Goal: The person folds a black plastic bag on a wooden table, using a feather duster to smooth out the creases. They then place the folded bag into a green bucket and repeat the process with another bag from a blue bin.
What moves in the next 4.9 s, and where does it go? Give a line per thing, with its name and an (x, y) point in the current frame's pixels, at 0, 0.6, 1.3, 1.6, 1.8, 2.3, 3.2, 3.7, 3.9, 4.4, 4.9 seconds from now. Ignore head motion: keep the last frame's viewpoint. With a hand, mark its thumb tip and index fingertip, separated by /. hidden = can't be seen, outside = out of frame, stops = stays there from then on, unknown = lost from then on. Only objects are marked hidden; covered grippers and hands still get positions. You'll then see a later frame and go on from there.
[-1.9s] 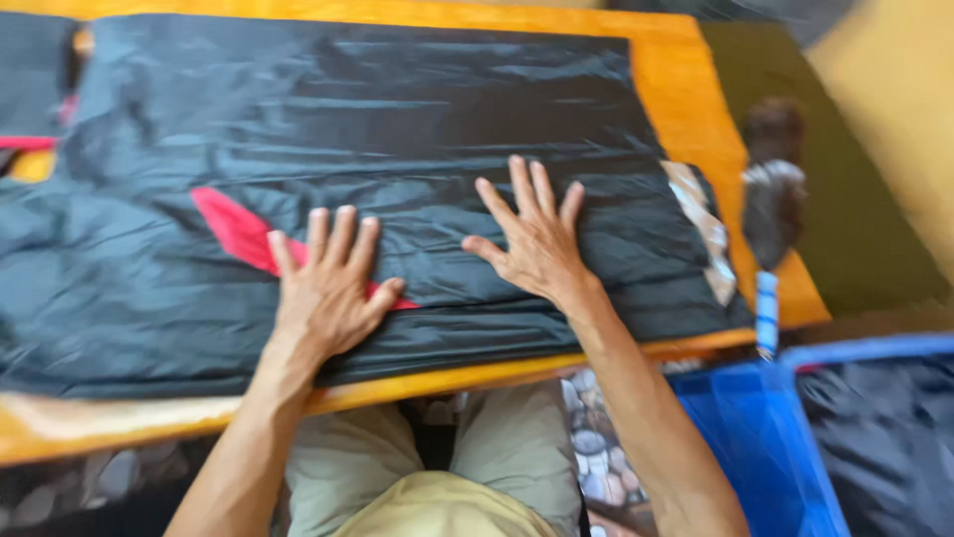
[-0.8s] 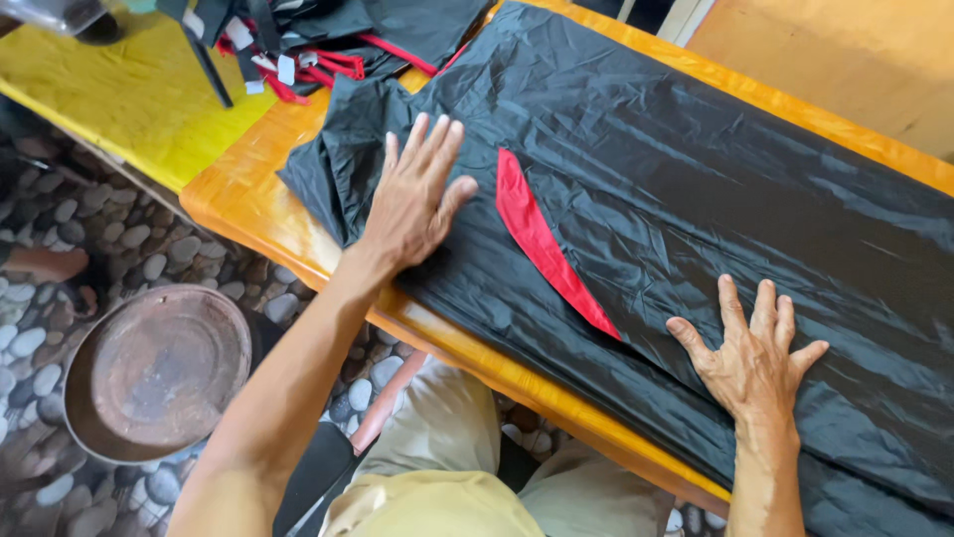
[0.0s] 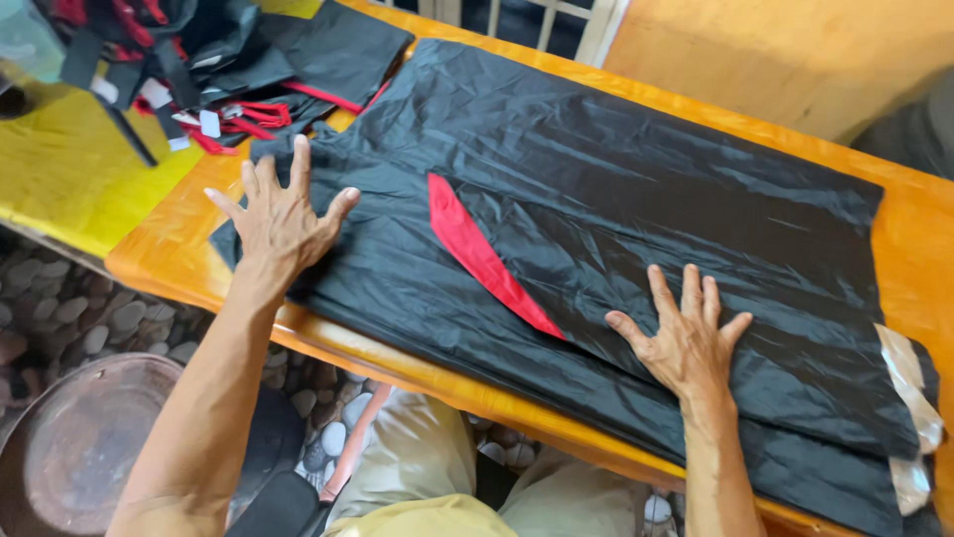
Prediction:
black plastic bag with red patches: (589, 261) (589, 261) (589, 261) (589, 261) (589, 261) (589, 261) (496, 237) (496, 235) (486, 228) (507, 283) (517, 295)
left hand: (354, 200)/(304, 159) (553, 270)/(556, 208) (585, 307)/(583, 249) (592, 314)/(583, 248) (594, 314)/(581, 248) (589, 316)/(580, 248) (590, 324)/(576, 243) (584, 319)/(574, 248) (587, 318)/(576, 247) (524, 293)/(493, 264) (517, 329)/(503, 299)
right hand: (612, 320)/(655, 278) (611, 323)/(660, 273) (797, 342)/(837, 319) (803, 352)/(858, 322) (811, 371)/(855, 348) (801, 372)/(859, 356) (624, 117)/(622, 101) (656, 111)/(656, 102) (664, 176)/(668, 169) (600, 372)/(584, 368) (577, 382)/(576, 380)

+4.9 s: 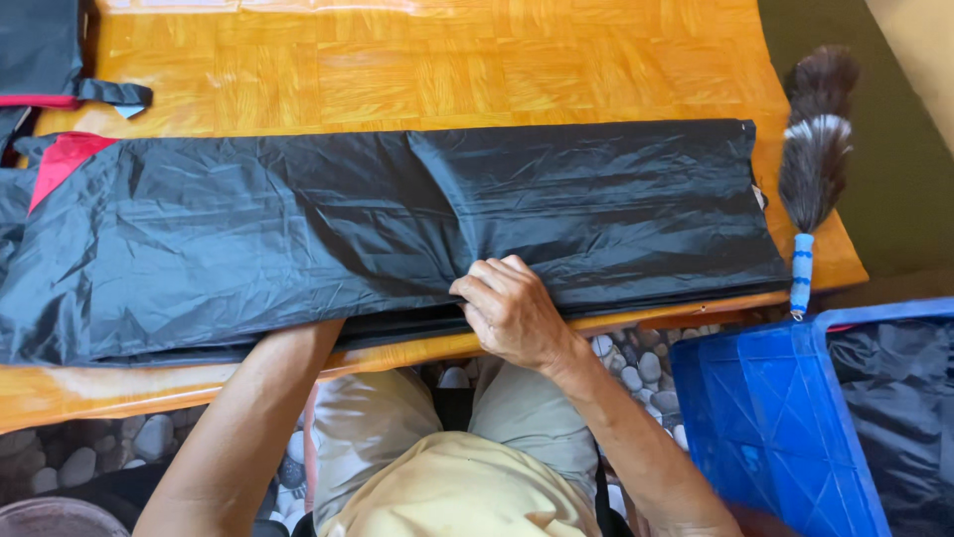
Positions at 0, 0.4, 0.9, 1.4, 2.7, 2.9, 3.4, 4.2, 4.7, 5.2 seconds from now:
black plastic bag with red patches: (388, 239) (378, 236) (388, 237) (385, 246) (385, 246) (385, 246) (385, 246) (385, 246) (385, 246) (352, 252)
feather duster with blue handle: (812, 167) (812, 167) (812, 167) (812, 167) (812, 167) (812, 167) (815, 164) (783, 227) (758, 196) (551, 120)
left hand: (396, 276)/(369, 253) (448, 307)/(436, 281) (453, 253)/(443, 197) (469, 270)/(445, 196) (477, 278)/(442, 187) (477, 279)/(445, 187) (477, 281)/(443, 189) (479, 299)/(429, 186) (478, 300)/(429, 186) (485, 301)/(441, 189)
right hand: (465, 305)/(461, 304) (470, 308)/(462, 303) (469, 321)/(460, 314) (440, 300)/(445, 267) (485, 265)/(495, 185) (578, 241)/(600, 187) (794, 225)/(828, 203) (770, 334)/(778, 263) (733, 268)/(779, 252) (616, 161)/(610, 144)

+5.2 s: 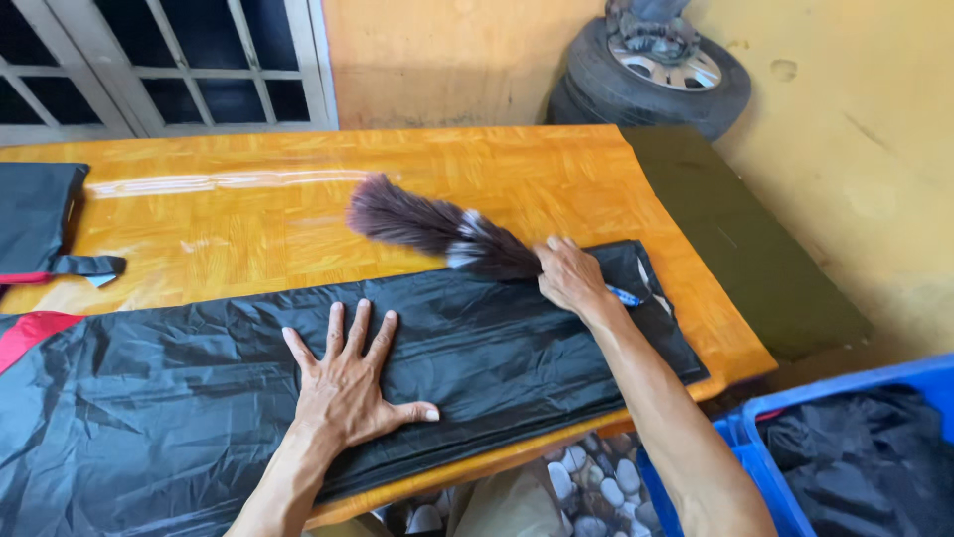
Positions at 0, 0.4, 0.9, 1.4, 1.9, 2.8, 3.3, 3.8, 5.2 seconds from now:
black plastic bag with red patches: (313, 388) (327, 385) (362, 321) (386, 331) stops
feather duster with blue handle: (489, 251) (485, 259) (552, 173) (460, 295) (379, 329) (403, 270) stops
left hand: (444, 423)/(396, 322) (449, 412)/(398, 315) (479, 353)/(431, 269) (450, 362)/(408, 295) (385, 397)/(321, 354) (387, 389)/(313, 343) (245, 376)/(158, 363) (293, 301)/(246, 261) (241, 282)/(179, 259)
right hand: (547, 280)/(540, 267) (550, 278)/(545, 261) (572, 227)/(589, 210) (509, 356)/(492, 313) (448, 369)/(411, 341) (442, 319)/(437, 294) stops

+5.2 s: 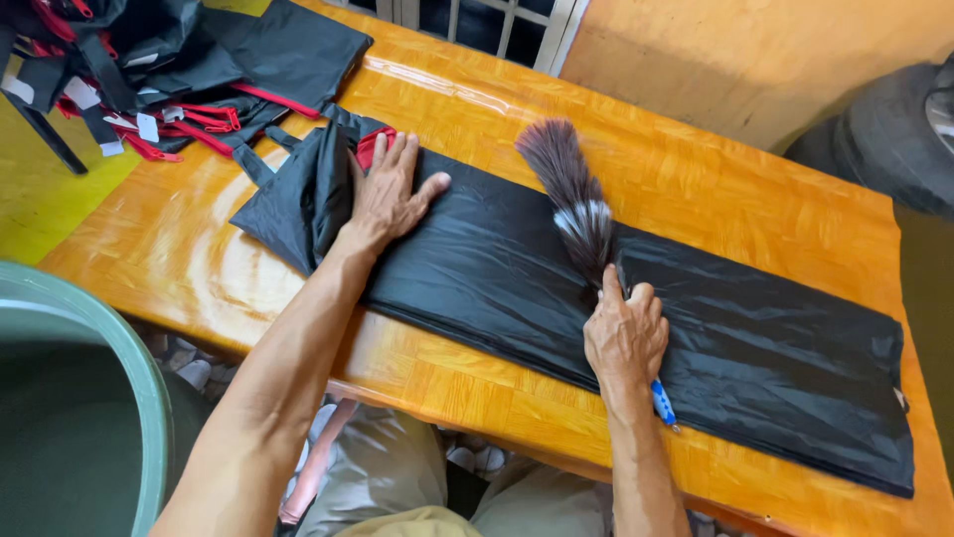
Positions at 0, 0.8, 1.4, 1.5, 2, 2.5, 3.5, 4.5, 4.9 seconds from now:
feather duster with blue handle: (587, 242) (587, 235) (587, 239) (588, 238) (604, 233) (580, 316) (939, 454) (816, 364) (873, 505)
left hand: (452, 179)/(414, 138) (443, 242)/(401, 194) (368, 211)/(348, 158) (423, 200)/(414, 158) (504, 264)/(501, 200) (518, 319)/(502, 267) (528, 323)/(517, 250) (526, 321)/(500, 239) (521, 322)/(497, 238)
right hand: (604, 296)/(608, 270) (605, 292)/(611, 267) (607, 297)/(613, 271) (609, 301)/(616, 274) (615, 309)/(617, 273) (611, 391)/(603, 343) outside/(906, 471) (792, 473)/(808, 401) outside

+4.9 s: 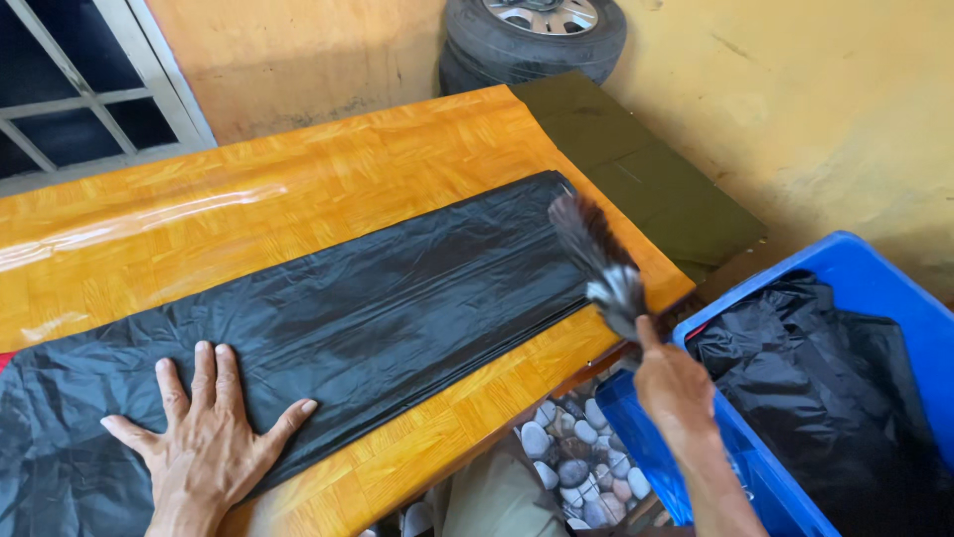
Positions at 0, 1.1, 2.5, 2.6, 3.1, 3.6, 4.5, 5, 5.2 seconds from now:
feather duster with blue handle: (622, 303) (338, 327) (68, 435) (75, 375) (127, 471) (271, 362) (600, 282) (358, 318) (242, 440)
left hand: (311, 405)/(227, 353) (298, 410)/(211, 366) (280, 434)/(194, 425) (281, 430)/(182, 422) (277, 443)/(199, 425) (279, 429)/(178, 420) (294, 414)/(155, 416) (281, 433)/(151, 428) (248, 438)/(129, 430)
right hand: (657, 374)/(639, 320) (416, 362)/(378, 344) (167, 401)/(126, 413) (178, 382)/(136, 379) (231, 441)/(175, 454) (364, 389)/(312, 370) (632, 340)/(619, 304) (441, 366)/(397, 329) (345, 470)/(275, 447)

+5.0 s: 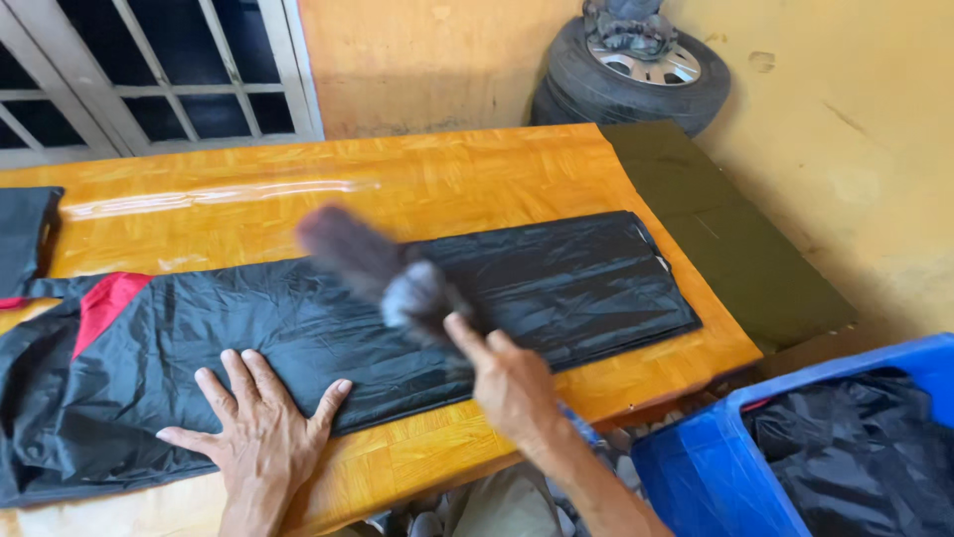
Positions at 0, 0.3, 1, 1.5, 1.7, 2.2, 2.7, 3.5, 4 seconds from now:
feather duster with blue handle: (428, 309) (313, 390) (275, 360) (273, 391) (88, 509) outside (39, 469) (334, 282) (334, 308)
left hand: (344, 393)/(246, 361) (316, 391)/(229, 359) (311, 394)/(267, 369) (277, 451)/(253, 404) outside/(111, 502) outside (83, 471)/(89, 449) (336, 297)/(343, 293) (338, 311)/(343, 307)
right hand: (492, 369)/(460, 326) (391, 440)/(338, 403) (352, 351)/(348, 328) (393, 329)/(409, 288) (395, 329)/(413, 288) (401, 328)/(418, 287) (398, 330)/(414, 285) (395, 331)/(413, 286) (379, 331)/(400, 297)

